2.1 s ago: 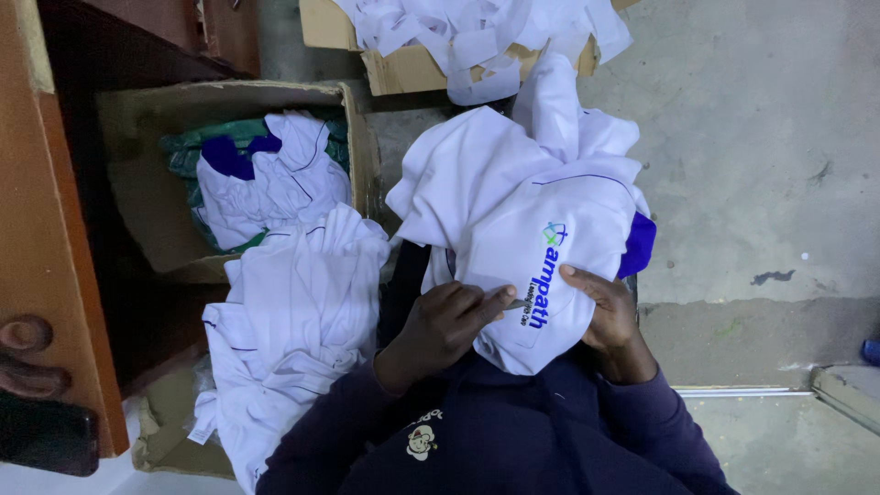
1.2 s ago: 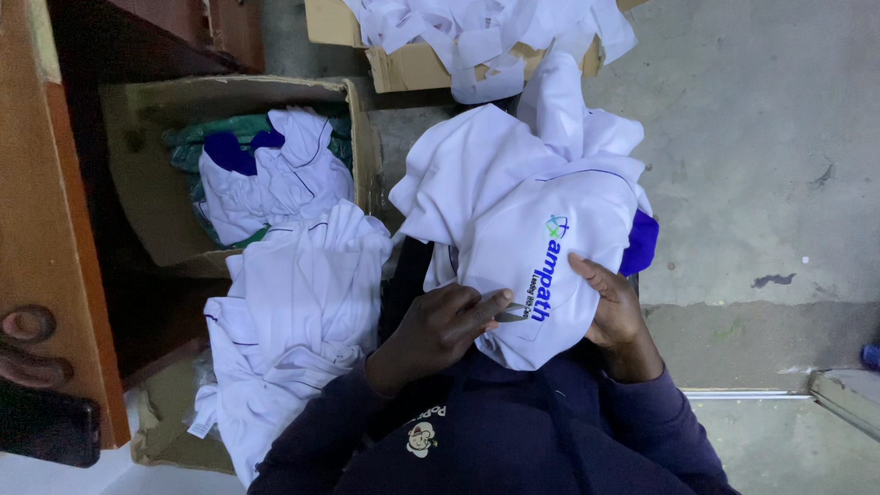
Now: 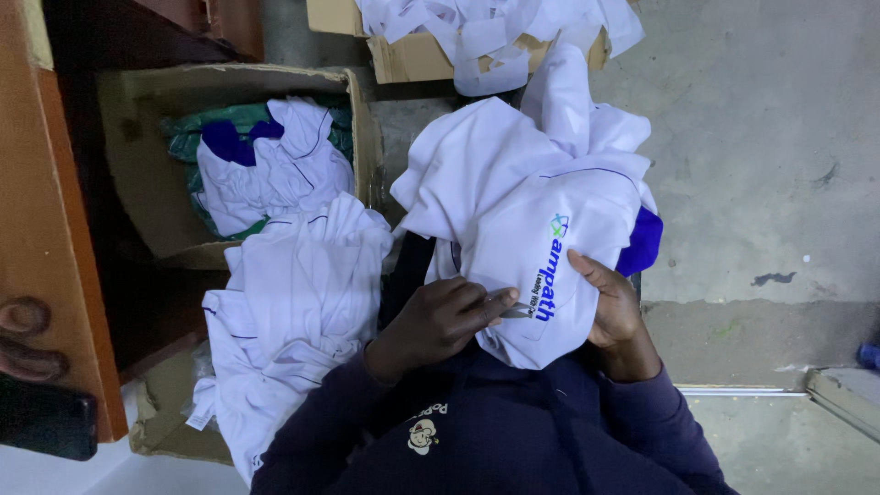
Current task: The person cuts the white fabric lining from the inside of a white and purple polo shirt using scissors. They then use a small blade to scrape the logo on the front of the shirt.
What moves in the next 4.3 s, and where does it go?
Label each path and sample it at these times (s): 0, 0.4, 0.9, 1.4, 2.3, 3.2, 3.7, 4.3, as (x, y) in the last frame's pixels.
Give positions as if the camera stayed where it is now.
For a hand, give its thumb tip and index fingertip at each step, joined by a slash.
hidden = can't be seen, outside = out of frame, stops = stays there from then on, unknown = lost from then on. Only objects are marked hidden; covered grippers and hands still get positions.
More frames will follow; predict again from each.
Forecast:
small metal thread snips: (513, 309) (512, 308) (512, 304) (514, 307) (521, 311) (517, 302) (536, 276) (530, 271)
left hand: (501, 327)/(522, 303) (500, 321)/(518, 300) (505, 321)/(522, 298) (504, 326)/(523, 299) (509, 331)/(531, 302) (509, 319)/(527, 299) (535, 297)/(546, 261) (526, 289)/(542, 261)
right hand: (577, 259)/(539, 259) (577, 260)/(539, 259) (576, 262)/(540, 260) (580, 263)/(543, 262) (576, 269)/(549, 263) (577, 278)/(559, 273) (553, 306)/(569, 266) (551, 299)/(562, 263)

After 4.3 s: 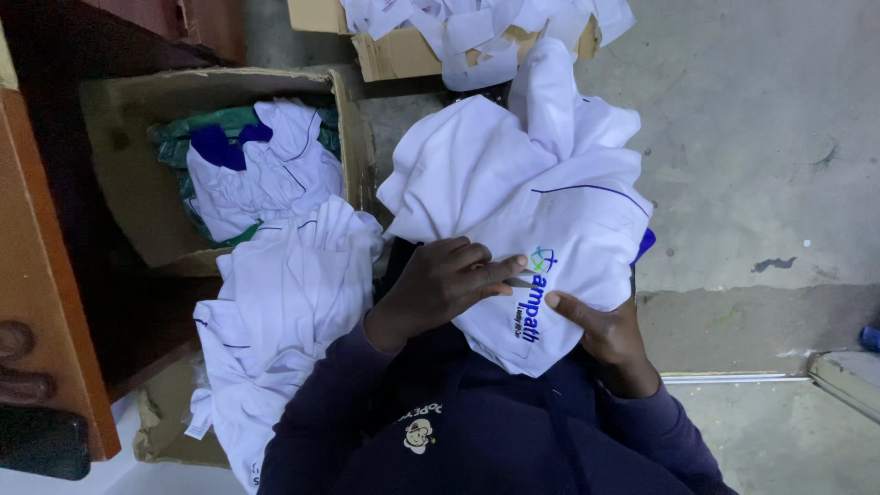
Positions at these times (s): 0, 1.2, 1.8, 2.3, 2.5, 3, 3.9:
left hand: (512, 296)/(527, 268) (524, 294)/(538, 261) (518, 280)/(530, 248) (519, 278)/(531, 251) (517, 278)/(529, 251) (504, 285)/(512, 254) (508, 282)/(516, 255)

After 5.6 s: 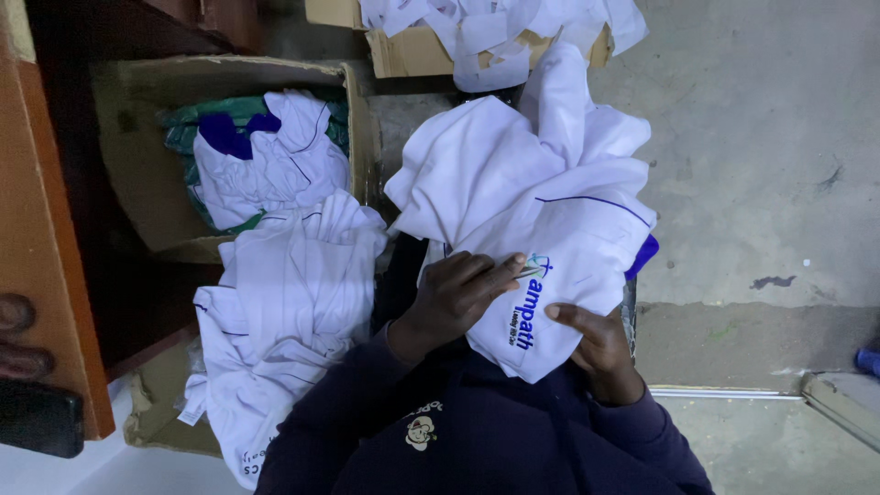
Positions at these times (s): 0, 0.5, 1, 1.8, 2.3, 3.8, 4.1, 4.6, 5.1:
small metal thread snips: (523, 272) (518, 266) (509, 256) (489, 370) hidden hidden hidden (517, 290) (532, 317)
left hand: (518, 287)/(529, 262) (517, 286)/(521, 256) (510, 277)/(515, 248) (506, 375)/(534, 392) (495, 320)/(526, 305) (485, 292)/(508, 275) (447, 201)/(450, 192) (518, 312)/(544, 294) (537, 332)/(557, 323)
right hand: (541, 316)/(542, 279) (544, 316)/(544, 277) (545, 318)/(543, 275) (575, 314)/(556, 286) (597, 269)/(532, 258) (612, 262)/(551, 243) (575, 275)/(524, 261) (573, 257)/(607, 243) (555, 279)/(562, 271)

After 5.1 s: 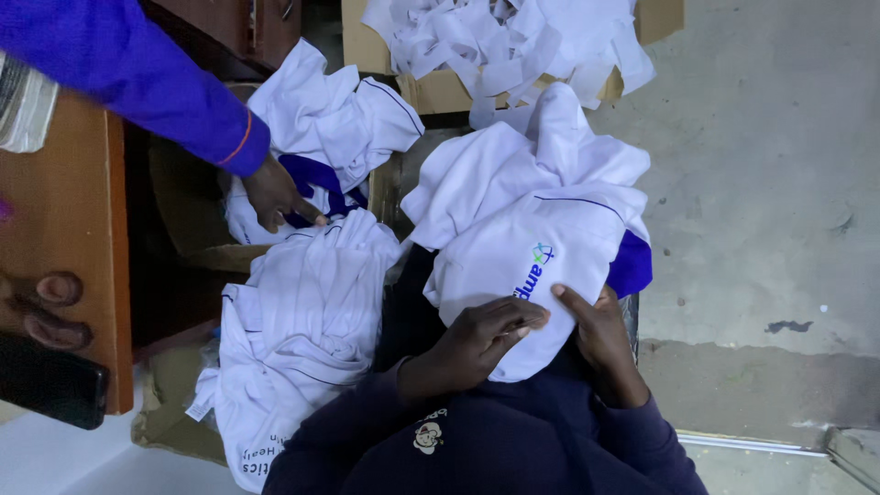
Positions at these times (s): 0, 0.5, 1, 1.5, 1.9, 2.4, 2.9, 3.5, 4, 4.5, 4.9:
white and purple polo shirt: (533, 231) (547, 226) (550, 214) (544, 215) (548, 211) (527, 224) (531, 215) (455, 308) (455, 308) hidden hidden
small metal thread snips: (525, 323) (511, 260) (525, 272) (521, 292) (524, 296) (339, 156) (269, 172) hidden hidden hidden hidden
white and purple polo shirt: (319, 138) (319, 138) (319, 138) (319, 138) (319, 138) (304, 152) (309, 153) (501, 183) (509, 196) (532, 227) (513, 234)
left hand: (529, 337)/(548, 329) (528, 277)/(523, 233) (523, 292)/(532, 259) (521, 306)/(530, 276) (523, 309)/(533, 287) (352, 160)/(359, 151) (280, 161)/(282, 153) (567, 344)/(603, 332) (413, 266)/(424, 273) (522, 319)/(512, 333) (523, 346)/(505, 363)
right hand: (550, 291)/(558, 285) (565, 314)/(571, 271) (586, 273)/(576, 256) (597, 258)/(577, 253) (602, 250)/(569, 242) (572, 261)/(589, 255) (631, 237)/(639, 242) (556, 275)/(564, 233) (704, 262)/(662, 220) (638, 279)/(665, 259) (588, 304)/(560, 261)

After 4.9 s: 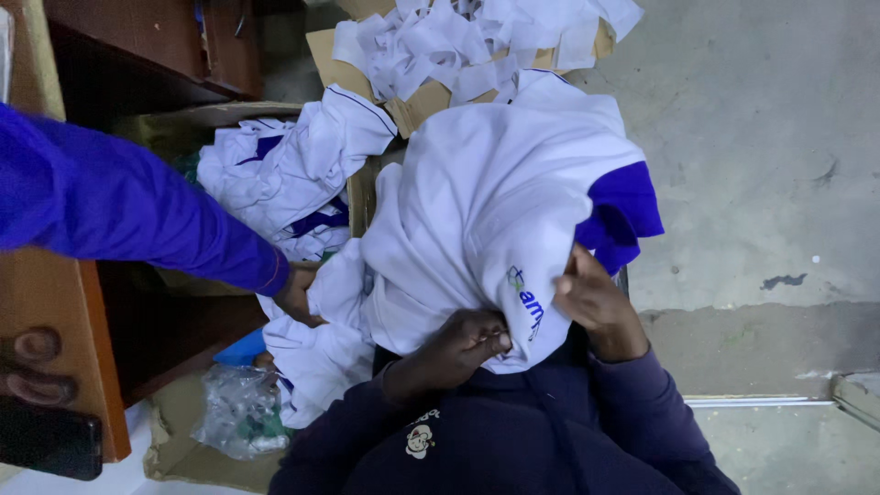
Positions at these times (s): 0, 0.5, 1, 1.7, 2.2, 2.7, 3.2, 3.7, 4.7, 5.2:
small metal thread snips: hidden (400, 277) (426, 248) (473, 292) (474, 294) (472, 294) (477, 291) (470, 279) (456, 291) (466, 305)
white and purple polo shirt: (495, 227) (484, 230) (486, 223) (481, 231) (475, 228) (475, 229) (481, 227) (482, 225) (496, 232) (491, 230)
left hand: (512, 341)/(496, 360) (432, 282)/(442, 250) (441, 260)/(433, 220) (471, 305)/(471, 280) (471, 308)/(474, 282) (468, 304)/(473, 283) (472, 304)/(475, 276) (464, 294)/(463, 269) (452, 306)/(453, 279) (463, 321)/(464, 293)
right hand: (573, 291)/(543, 250) (524, 358)/(507, 312) (520, 323)/(524, 274) (519, 305)/(523, 253) (521, 307)/(523, 260) (519, 310)/(525, 264) (518, 313)/(530, 268) (518, 317)/(527, 270) (531, 327)/(525, 293) (530, 322)/(523, 290)

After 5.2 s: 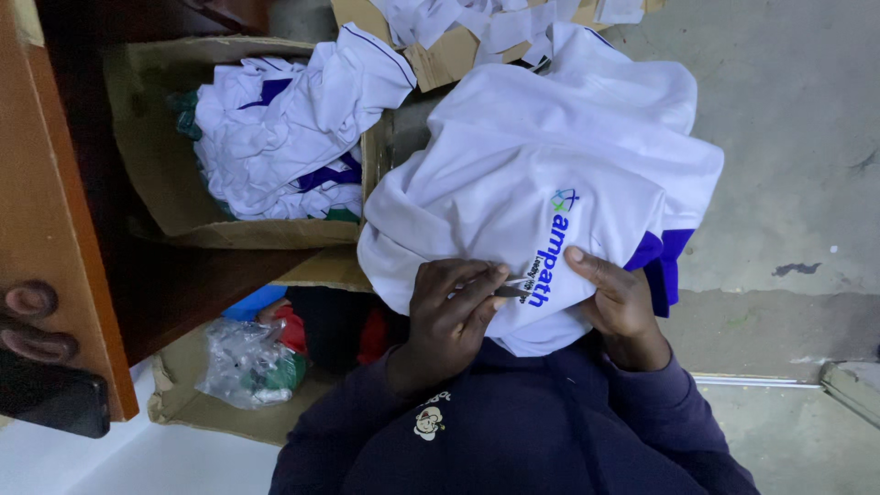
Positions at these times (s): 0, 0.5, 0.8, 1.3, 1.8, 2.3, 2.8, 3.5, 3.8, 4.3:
right hand: (559, 302)/(554, 267) (560, 301)/(555, 268) (561, 298)/(555, 267) (562, 295)/(554, 265) (564, 290)/(554, 262) (570, 285)/(559, 259) (573, 284)/(561, 259) (580, 276)/(566, 253) (583, 271)/(568, 249) (583, 265)/(567, 240)

